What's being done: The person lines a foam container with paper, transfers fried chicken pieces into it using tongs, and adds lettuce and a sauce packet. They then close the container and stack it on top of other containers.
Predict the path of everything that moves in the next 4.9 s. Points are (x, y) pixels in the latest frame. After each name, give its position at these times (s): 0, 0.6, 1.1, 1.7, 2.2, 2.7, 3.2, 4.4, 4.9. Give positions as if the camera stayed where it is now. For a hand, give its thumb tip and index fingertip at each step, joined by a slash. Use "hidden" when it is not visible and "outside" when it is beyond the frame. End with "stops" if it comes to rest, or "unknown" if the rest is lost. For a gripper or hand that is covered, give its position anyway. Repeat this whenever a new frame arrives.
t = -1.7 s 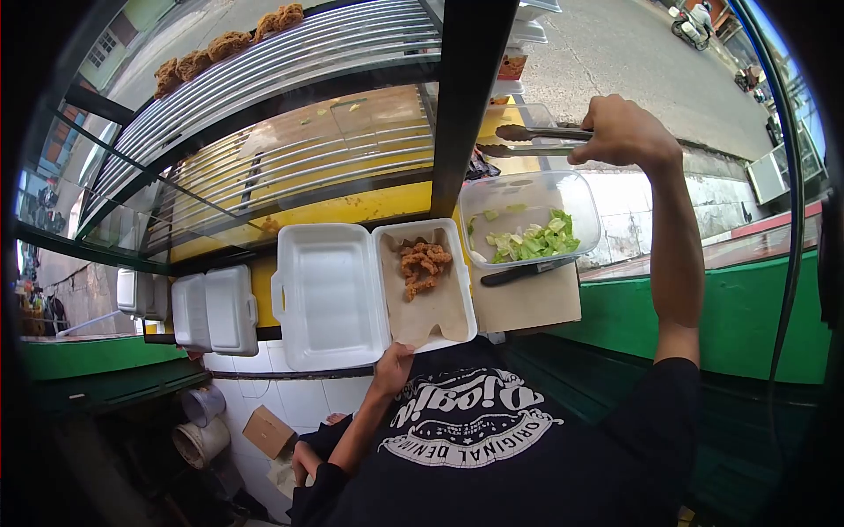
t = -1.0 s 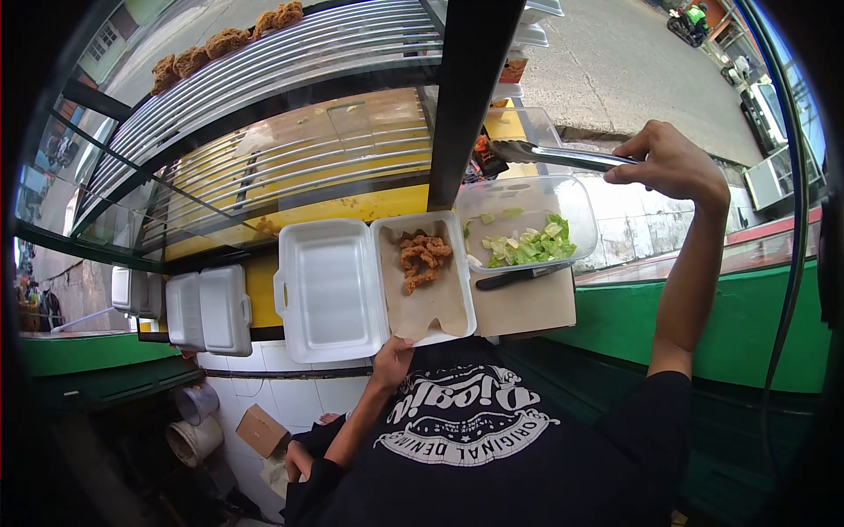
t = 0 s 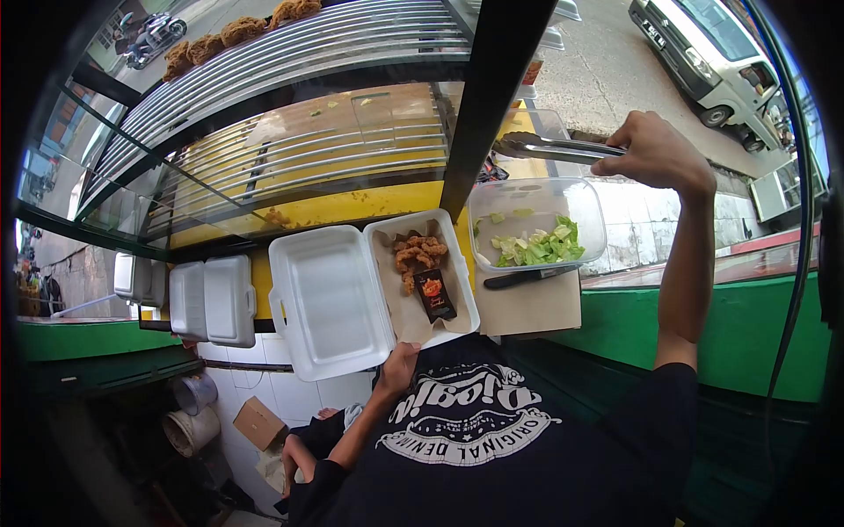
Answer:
metal tongs with green handle: (564, 150) (564, 155) (534, 287) (580, 228) (596, 207) (510, 270) (582, 209) (592, 213) (526, 273)
black sauce packet: hidden (497, 154) (434, 277) (431, 302) (432, 302) (447, 309) stops
bunch of lettuce leaves: (557, 240) (557, 240) (557, 240) (557, 240) (541, 230) (423, 294) (425, 301) (425, 300) (416, 310)
bunch of pale lettuce pieces: (518, 249) (518, 249) (518, 249) (518, 249) (518, 249) (518, 249) (518, 249) (508, 225) (421, 286)
right hand: (604, 175)/(624, 162) (605, 178)/(621, 160) (605, 308)/(608, 272) (596, 196)/(599, 205) (662, 184)/(658, 190) (578, 273)/(583, 249) (651, 228)/(642, 194) (659, 215)/(649, 205) (599, 294)/(590, 252)

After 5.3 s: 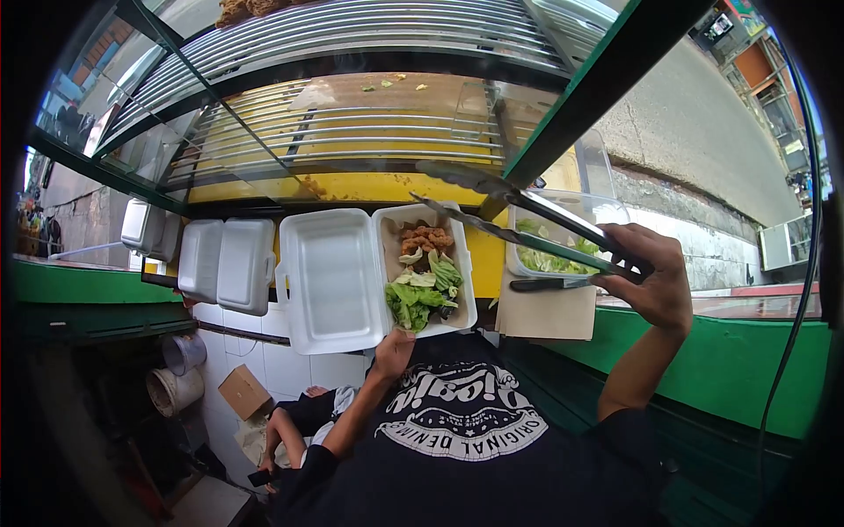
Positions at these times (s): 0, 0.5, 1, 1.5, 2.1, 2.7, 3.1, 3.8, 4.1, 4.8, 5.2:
white foam clamshell container: (377, 278) (300, 304) (248, 315) (255, 286) (288, 277) (284, 284) (281, 271) (292, 263) (292, 267) (327, 274) (362, 268)
metal tongs with green handle: (534, 224) (603, 76) (589, 106) (500, 121) (453, 215) (437, 168) stops
bunch of lettuce leaves: (419, 298) (347, 329) (292, 333) (298, 313) (328, 307) (323, 310) (321, 301) (330, 293) (332, 295) (368, 304) (385, 292)
bunch of pale lettuce pieces: (422, 275) (338, 309) (276, 315) (288, 294) (322, 287) (315, 293) (314, 283) (328, 275) (329, 277) (364, 283) (380, 273)
sliding glass pane: hidden (219, 105) (219, 105) (219, 105) (219, 105) (219, 105) (219, 105) (260, 66) (331, 61) (391, 96) (391, 96)
left hand: (401, 335)/(410, 337) (332, 359)/(324, 369) (274, 363)/(276, 377) (277, 348)/(272, 355) (307, 341)/(301, 343) (295, 347)/(303, 344) (289, 338)/(293, 343) (303, 321)/(298, 333) (309, 323)/(306, 329) (341, 337)/(346, 337) (348, 343)/(341, 306)
right hand: (595, 283)/(598, 231) (465, 165)/(529, 121) (399, 135)/(455, 103) (306, 217)/(341, 179) (416, 241)/(456, 209) (369, 207)/(400, 176) (289, 123)/(279, 50) (238, 126)/(172, 86) (325, 114)/(315, 21) (405, 249)/(407, 237) (427, 267)/(426, 262)

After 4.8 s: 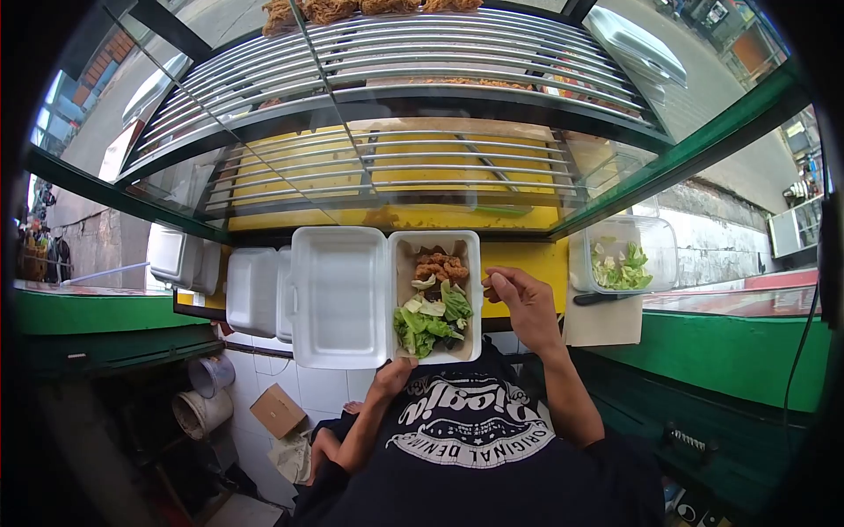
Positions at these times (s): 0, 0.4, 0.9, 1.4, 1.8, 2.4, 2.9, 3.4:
white foam clamshell container: (388, 298) (436, 293) (466, 295) (467, 300) (441, 333) (270, 378) (172, 338) (143, 263)
bunch of lettuce leaves: (429, 324) (457, 314) hidden hidden hidden hidden hidden hidden
bunch of pale lettuce pieces: (426, 304) (455, 298) hidden hidden hidden hidden hidden hidden
left hand: (407, 359)/(412, 358) (431, 368)/(414, 331) (471, 339)/(471, 298) (470, 330)/(419, 289) (430, 346)/(403, 331) (266, 402)/(259, 390) (159, 358)/(158, 342) (130, 271)/(134, 257)
right hand: (497, 279)/(494, 266) (500, 288)/(496, 284) (507, 291)/(500, 289) (503, 282)/(497, 276) (460, 293)/(449, 292) (295, 387)/(290, 320) (185, 341)/(195, 287) (157, 294)/(153, 242)

